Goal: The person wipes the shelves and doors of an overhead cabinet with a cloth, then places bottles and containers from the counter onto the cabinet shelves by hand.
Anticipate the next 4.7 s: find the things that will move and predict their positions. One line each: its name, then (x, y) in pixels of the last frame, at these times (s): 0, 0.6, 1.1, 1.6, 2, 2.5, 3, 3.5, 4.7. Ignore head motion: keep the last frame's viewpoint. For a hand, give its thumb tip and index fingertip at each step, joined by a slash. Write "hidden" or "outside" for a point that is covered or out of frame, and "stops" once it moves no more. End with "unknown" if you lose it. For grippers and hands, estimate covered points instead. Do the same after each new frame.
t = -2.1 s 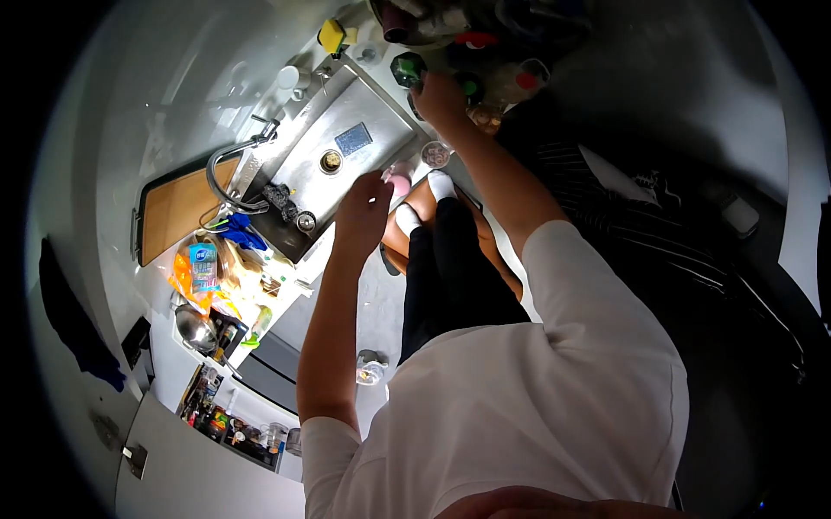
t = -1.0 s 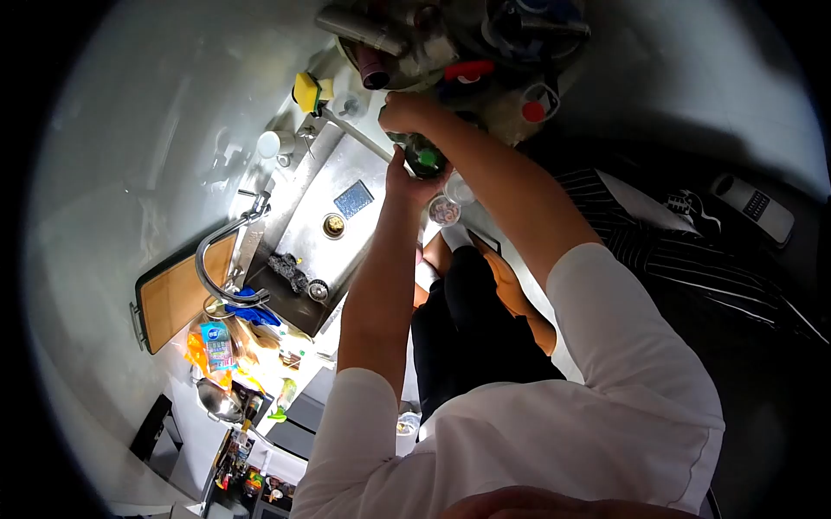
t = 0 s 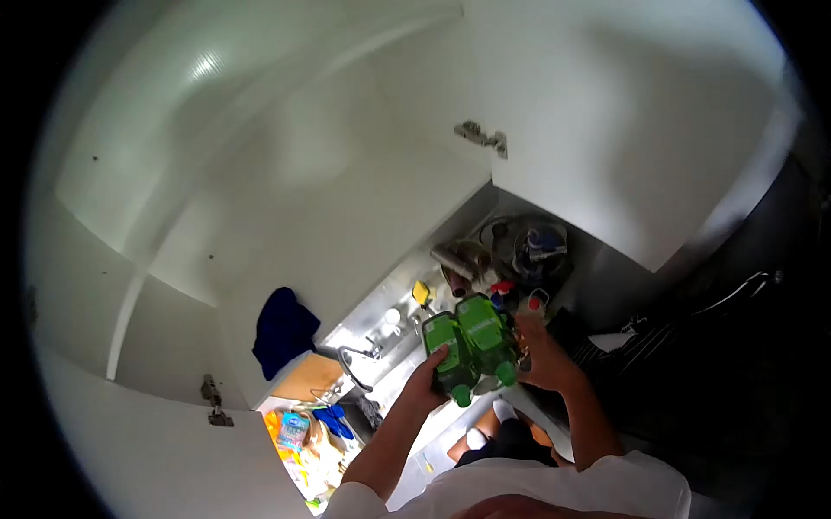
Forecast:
twin pack of green dish soap bottles: (470, 346) (548, 411) hidden hidden hidden outside outside outside hidden
left hand: (444, 347)/(457, 349) (314, 170)/(437, 251) unknown
right hand: (509, 378)/(516, 319) (543, 326)/(611, 254) outside outside outside (331, 6)/outside (331, 26)/(346, 9) (333, 30)/(338, 0) unknown

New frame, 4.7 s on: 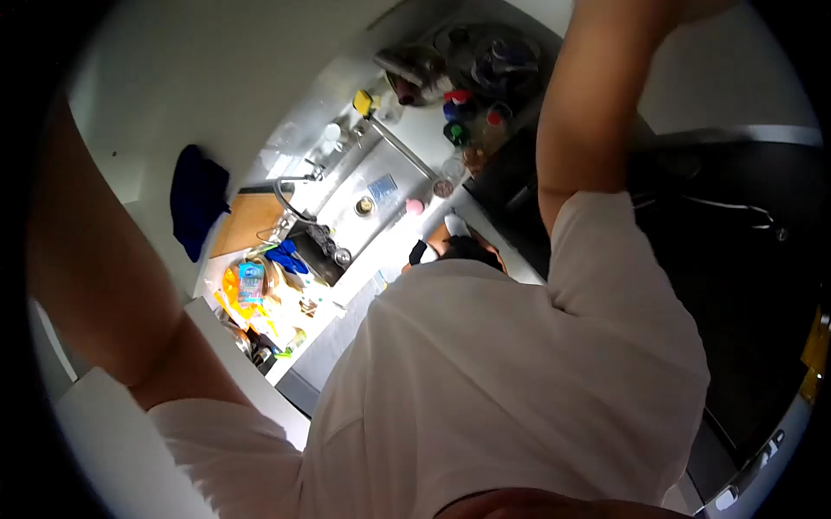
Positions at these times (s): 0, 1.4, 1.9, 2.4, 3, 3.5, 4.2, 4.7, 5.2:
single green dish soap bottle: (456, 132) (436, 118) (404, 129) (385, 185) hidden hidden hidden hidden hidden

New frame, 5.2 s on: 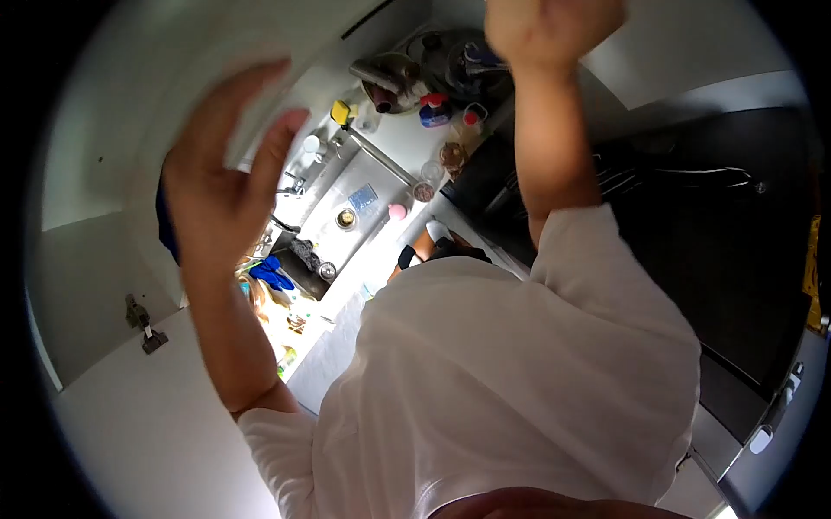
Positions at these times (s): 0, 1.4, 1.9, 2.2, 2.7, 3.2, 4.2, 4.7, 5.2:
blue spray bottle with red trigger: (434, 110) (408, 115) (389, 128) hidden hidden hidden hidden hidden hidden
left hand: (295, 109)/(279, 69) (370, 221)/(352, 203) (433, 200)/(343, 82) unknown
right hand: outside (418, 113)/(409, 108) (337, 3)/outside unknown

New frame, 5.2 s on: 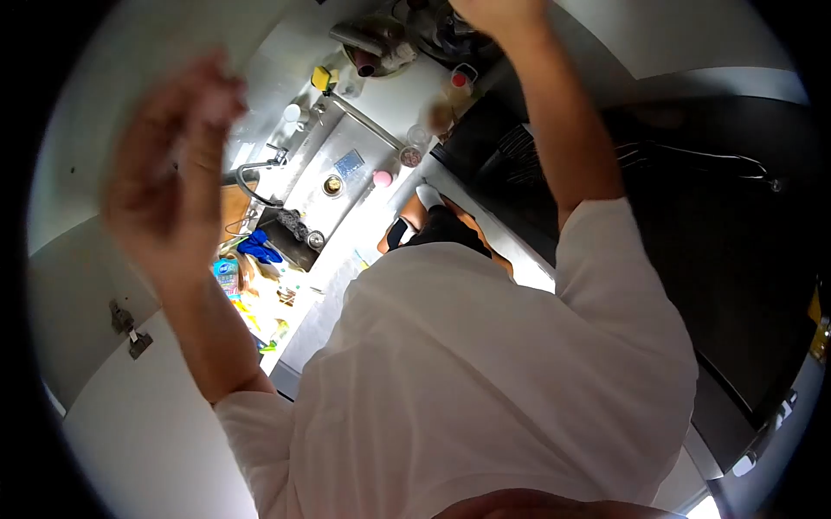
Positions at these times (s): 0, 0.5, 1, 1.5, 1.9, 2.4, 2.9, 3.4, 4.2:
brown and white lidded cup with strap: (439, 118) (439, 118) (439, 118) (439, 118) (438, 119) (443, 115) (462, 109) (405, 102) (293, 100)
left hand: (215, 100)/(210, 63) (287, 237)/(283, 231) (317, 255)/(311, 248) (333, 251)/(328, 241) (338, 242)/(333, 234) (335, 257)/(330, 249) (337, 257)/(332, 245) (369, 195)/(321, 137) (336, 154)/(280, 109)
right hand: outside (475, 89)/(483, 86) (460, 68)/(465, 74) (460, 64)/(460, 59) (434, 130)/(435, 119) (438, 118)/(440, 112) (465, 103)/(468, 98) (441, 56)/(429, 45) (350, 54)/(334, 3)

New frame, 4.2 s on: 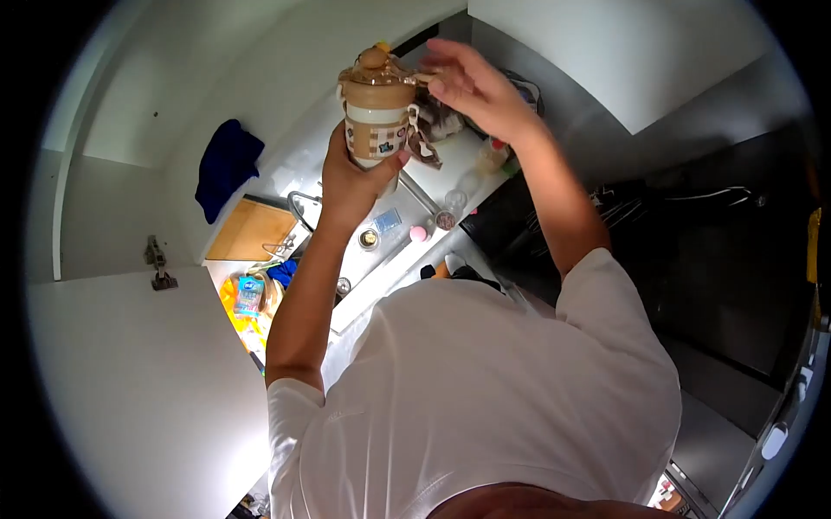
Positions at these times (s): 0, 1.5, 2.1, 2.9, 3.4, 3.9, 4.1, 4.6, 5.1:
brown and white lidded cup with strap: (377, 121) (357, 191) (388, 151) (447, 163) (448, 165) (448, 171) stops
left hand: (408, 153)/(371, 118) (381, 218)/(356, 193) (393, 190)/(370, 170) (379, 273)/(368, 265) (387, 267)/(377, 259) (387, 258)/(378, 250) (387, 259)/(378, 251) stops
right hand: (433, 86)/(425, 55) (393, 218)/(380, 167) (408, 144)/(402, 143) (458, 158)/(453, 157) (461, 165)/(455, 163) (459, 176)/(460, 176) (462, 182)/(465, 178) (454, 151)/(465, 138) (432, 106)/(441, 98)

